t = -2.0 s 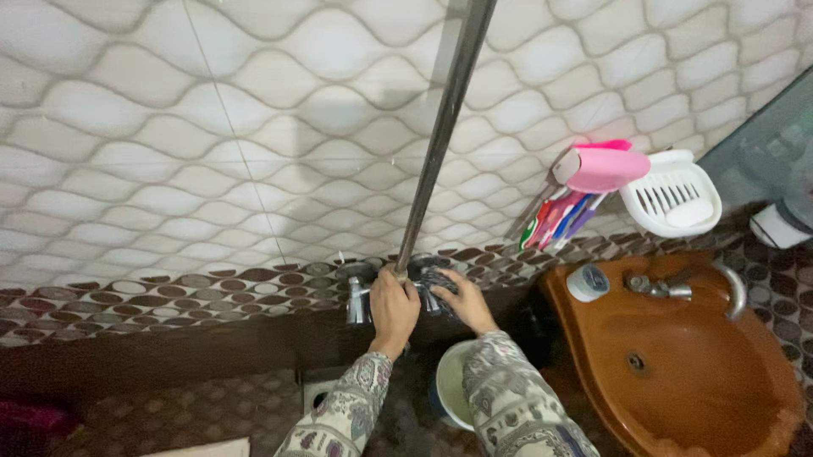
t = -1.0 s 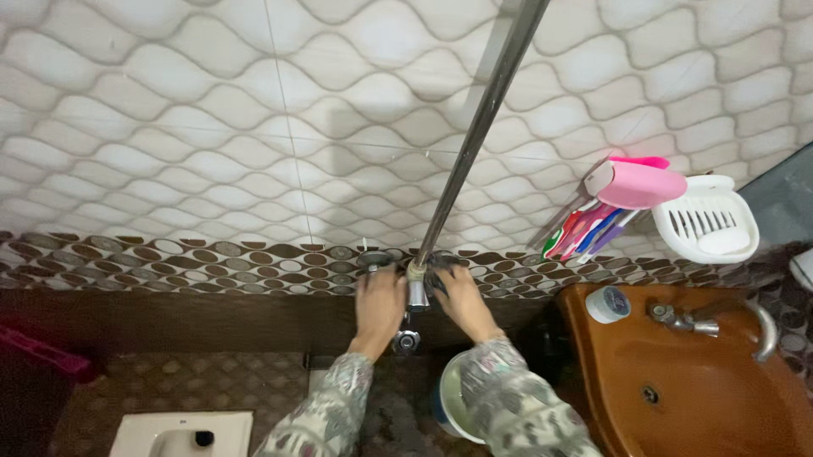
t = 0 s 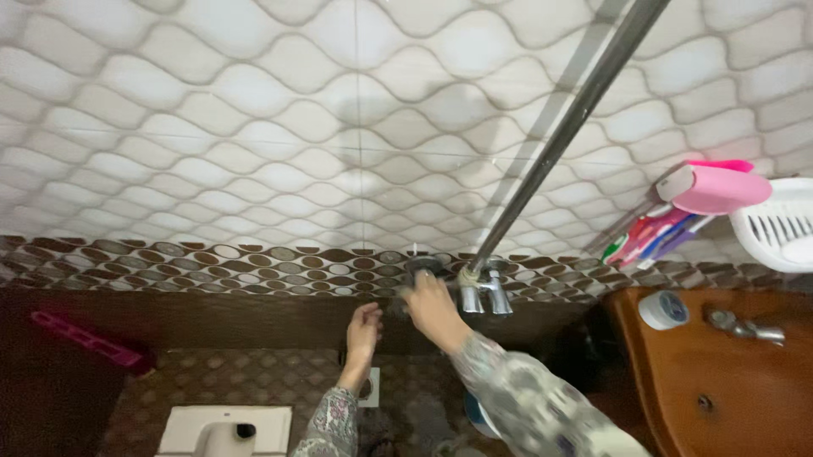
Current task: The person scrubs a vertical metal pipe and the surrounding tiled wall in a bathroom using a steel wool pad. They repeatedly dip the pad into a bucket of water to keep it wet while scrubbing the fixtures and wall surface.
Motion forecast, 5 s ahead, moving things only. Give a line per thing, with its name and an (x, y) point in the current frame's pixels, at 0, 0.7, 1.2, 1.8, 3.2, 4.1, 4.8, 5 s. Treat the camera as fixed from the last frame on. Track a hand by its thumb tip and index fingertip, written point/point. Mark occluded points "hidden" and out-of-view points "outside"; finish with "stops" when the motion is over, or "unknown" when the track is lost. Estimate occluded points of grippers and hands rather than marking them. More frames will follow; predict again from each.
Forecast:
grey steel wool pad: (417, 279) (409, 304) (466, 321) (478, 308) (497, 285) (503, 285) (494, 285) (537, 292)
left hand: (375, 312)/(378, 304) (385, 299)/(387, 290) (433, 305)/(413, 297) (437, 296)/(421, 297) (436, 298)/(421, 300) (487, 307)/(468, 272) (482, 297)/(470, 273) (479, 295)/(466, 273)
right hand: (410, 304)/(405, 291) (406, 322)/(407, 299) (465, 326)/(467, 301) (482, 332)/(484, 306) (488, 292)/(498, 277) (506, 289)/(517, 272) (485, 291)/(496, 271) (529, 290)/(545, 277)

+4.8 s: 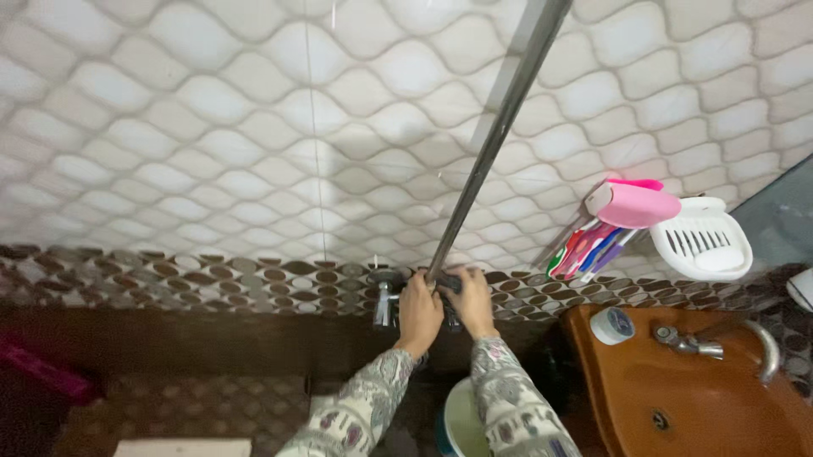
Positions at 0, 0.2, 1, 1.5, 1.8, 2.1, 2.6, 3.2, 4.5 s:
grey steel wool pad: (450, 282) (490, 288) (465, 313) (442, 350) (420, 330) (439, 358) (416, 341) (440, 356) (411, 372)
left hand: (437, 291)/(425, 270) (434, 290)/(422, 269) (433, 286)/(421, 265) (392, 297)/(365, 293) (398, 309)/(372, 304) (399, 307)/(375, 302) (398, 303)/(372, 301) (397, 300)/(375, 297) (393, 309)/(369, 304)
right hand: (441, 288)/(452, 269) (482, 287)/(497, 275) (471, 295)/(457, 295) (437, 335)/(434, 332) (411, 329)/(414, 320) (428, 352)/(432, 337) (415, 357)/(415, 339) (428, 355)/(440, 336) (404, 402)/(398, 374)

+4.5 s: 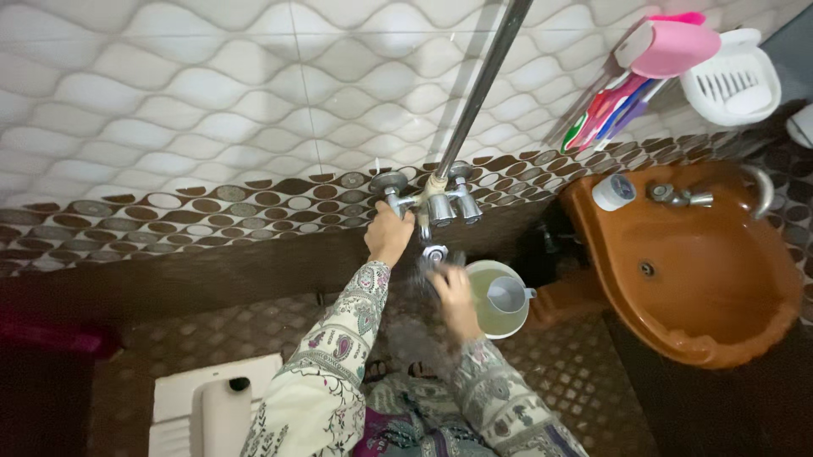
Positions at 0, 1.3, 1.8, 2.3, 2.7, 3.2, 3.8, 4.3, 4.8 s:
grey steel wool pad: (438, 269) (458, 202) (445, 202) (391, 175) (382, 184) (357, 187) (389, 227) (398, 237) (456, 212)
left hand: (411, 213)/(385, 212) (415, 210)/(388, 209) (408, 206)/(394, 216) (379, 235)/(385, 231) (360, 241)/(367, 243) (341, 233)/(347, 233) (357, 227)/(364, 225) (351, 221)/(357, 222) (410, 211)/(385, 204)
right hand: (434, 297)/(427, 272) (451, 199)/(460, 186) (439, 209)/(448, 181) (387, 190)/(390, 166) (378, 186)/(377, 178) (358, 195)/(353, 184) (394, 229)/(388, 207) (409, 248)/(409, 223) (449, 210)/(459, 193)

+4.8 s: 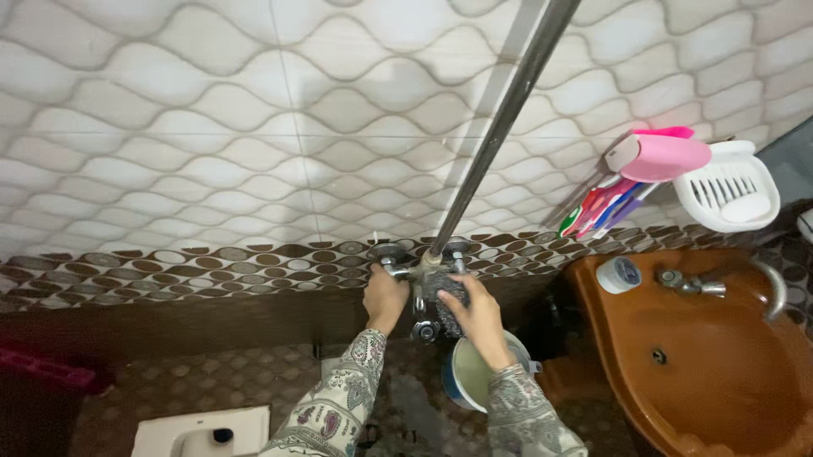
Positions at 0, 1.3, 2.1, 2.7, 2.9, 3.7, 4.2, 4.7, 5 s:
grey steel wool pad: (446, 293) (465, 273) (503, 263) (494, 302) (477, 259) (463, 248) (461, 250) (459, 256) (459, 265)
left hand: (403, 282)/(379, 272) (404, 279)/(381, 272) (398, 284)/(380, 280) (410, 288)/(393, 290) (445, 266)/(434, 256) (447, 251)/(432, 242) stops
right hand: (439, 291)/(450, 274) (464, 273)/(476, 256) (504, 256)/(520, 245) (487, 293)/(494, 274) (479, 275)/(489, 253) (461, 264)/(461, 246) (466, 262)/(457, 245) (459, 263)/(457, 242) (458, 274)/(461, 253)

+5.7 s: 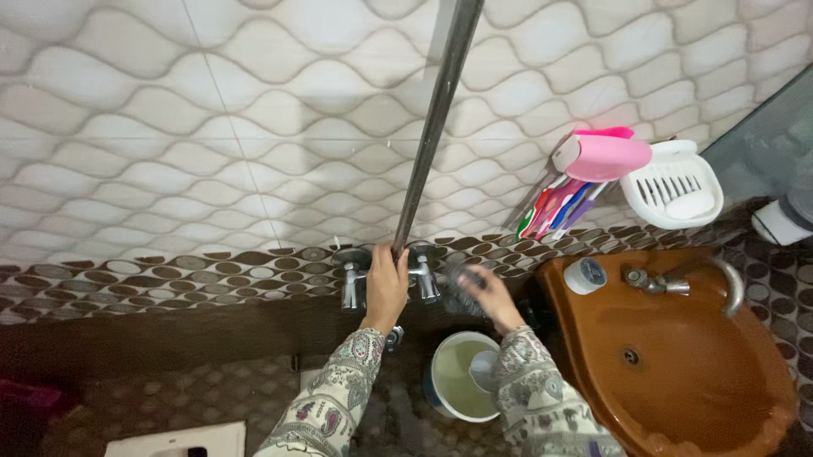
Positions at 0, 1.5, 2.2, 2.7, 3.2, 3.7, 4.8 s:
grey steel wool pad: (464, 287) (440, 301) (418, 275) (437, 261) (380, 295) (320, 278) (322, 313)
left hand: (408, 251)/(396, 242) (407, 244)/(397, 238) (406, 248)/(393, 237) (360, 278)/(336, 270) (362, 280)/(351, 287) (327, 299)/(336, 306) (311, 295)/(313, 288)
right hand: (460, 279)/(460, 272) (443, 287)/(433, 281) (421, 289)/(417, 260) (426, 250)/(444, 234) (379, 311)/(380, 287) (324, 271)/(323, 260) (329, 319)/(329, 297)

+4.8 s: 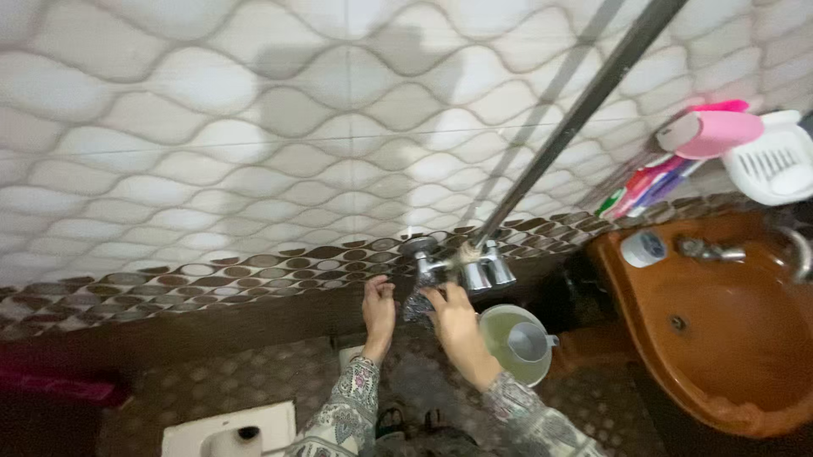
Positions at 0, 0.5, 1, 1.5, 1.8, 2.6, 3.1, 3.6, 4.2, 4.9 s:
grey steel wool pad: (419, 303) (451, 331) (517, 329) (474, 297) (509, 306) (483, 332) (485, 327) (493, 323) (537, 283) (506, 271)
left hand: (386, 285)/(385, 277) (399, 287)/(404, 282) (453, 275)/(439, 280) (457, 276)/(431, 276) (460, 269)/(432, 271) stops
right hand: (426, 309)/(424, 287) (463, 337)/(460, 310) (508, 338)/(515, 316) (468, 285)/(474, 270) (502, 307)/(508, 290) (476, 337)/(493, 323) (486, 331)/(498, 315) (496, 336)/(486, 313) (531, 284)/(542, 265) (502, 273)/(509, 257)

